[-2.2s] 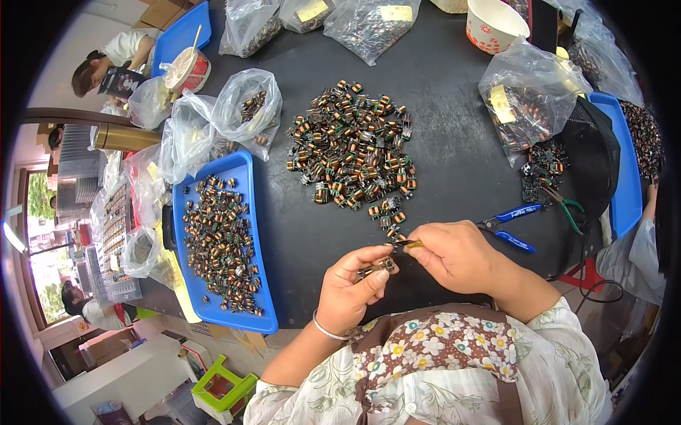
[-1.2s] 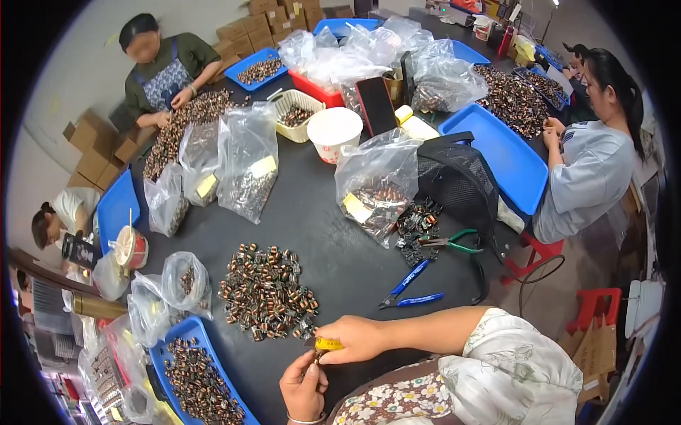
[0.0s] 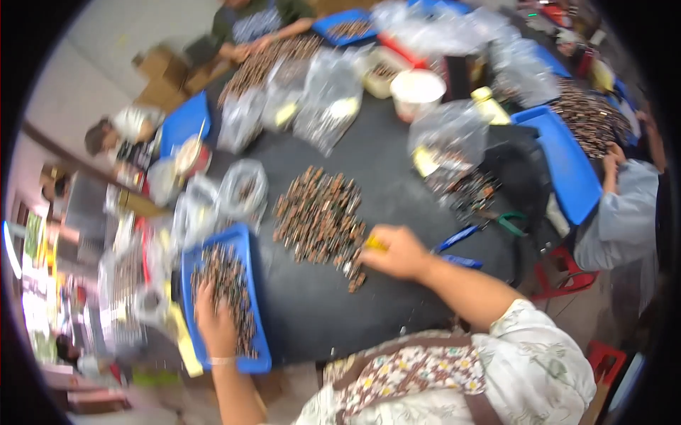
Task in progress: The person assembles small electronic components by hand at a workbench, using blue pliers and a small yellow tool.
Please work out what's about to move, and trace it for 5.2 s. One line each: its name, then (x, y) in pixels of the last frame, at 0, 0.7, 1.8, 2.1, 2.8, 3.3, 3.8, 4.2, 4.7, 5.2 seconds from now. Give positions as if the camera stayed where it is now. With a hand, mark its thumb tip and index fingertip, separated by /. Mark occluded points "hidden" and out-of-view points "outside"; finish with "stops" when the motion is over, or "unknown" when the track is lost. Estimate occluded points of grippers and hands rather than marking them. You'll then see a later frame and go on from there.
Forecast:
small yellow blade tool: (375, 243) (378, 241) (455, 239) (455, 239) (433, 247) (412, 237) (367, 264) (369, 260) (373, 257) (372, 263)
small copper coil component: hidden hidden (431, 246) (430, 246) (409, 259) (392, 247) (369, 264) (352, 277) stops
left hand: (225, 302)/(214, 283) (367, 301)/(365, 270) (384, 301)/(366, 260) (428, 335)/(433, 299) (410, 307)/(415, 289) (379, 282)/(389, 272) (352, 272)/(356, 274) (350, 275)/(353, 270) stops
right hand: (364, 258)/(373, 248) (366, 252)/(373, 247) (436, 248)/(439, 241) (436, 250)/(439, 243) (415, 264)/(419, 258) (394, 253)/(402, 243) (358, 281)/(371, 268) (360, 271)/(368, 268) stops

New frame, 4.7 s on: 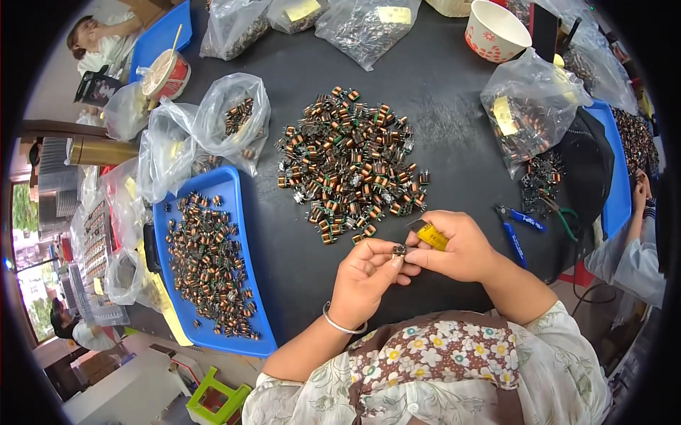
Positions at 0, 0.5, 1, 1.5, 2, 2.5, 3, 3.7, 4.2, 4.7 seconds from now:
small yellow blade tool: (430, 235) (429, 244) (415, 251) (426, 216) (415, 222) (412, 234) (411, 233) (413, 265) (425, 232) (445, 210)
small copper coil component: (399, 251) (398, 255) (388, 251) (389, 253) (373, 250) hidden hidden hidden hidden hidden
handful of copper coil components: hidden hidden hidden hidden hidden hidden (376, 257) (377, 260) (370, 269) (402, 256)
left hand: (396, 256)/(396, 247) (394, 260)/(397, 248) (388, 256)/(387, 243) (387, 258)/(388, 248) (376, 254)/(371, 237) (317, 229)/(313, 217) (374, 258)/(370, 244) (385, 258)/(381, 248) (380, 276)/(384, 262) (407, 261)/(408, 240)
right hand: (412, 256)/(415, 241) (413, 259)/(419, 244) (419, 258)/(421, 251) (430, 224)/(429, 218) (417, 226)/(414, 214) (414, 232)/(415, 226) (416, 233)/(419, 225) (412, 268)/(407, 256) (419, 238)/(415, 214) (430, 218)/(430, 211)

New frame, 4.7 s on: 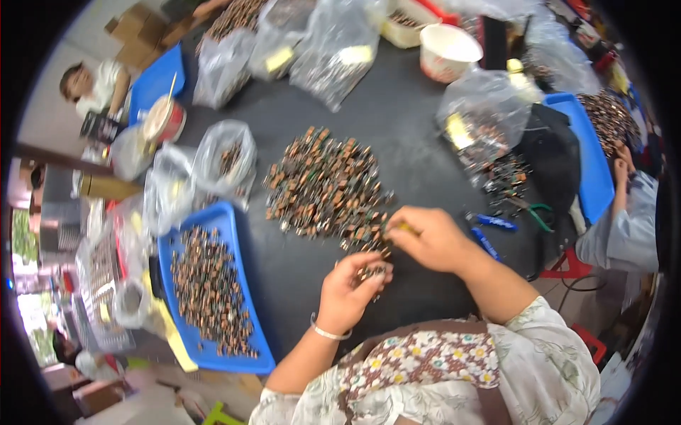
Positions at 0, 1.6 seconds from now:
small yellow blade tool: (405, 227) (394, 258)
right hand: (392, 236)/(393, 231) (388, 265)/(390, 253)

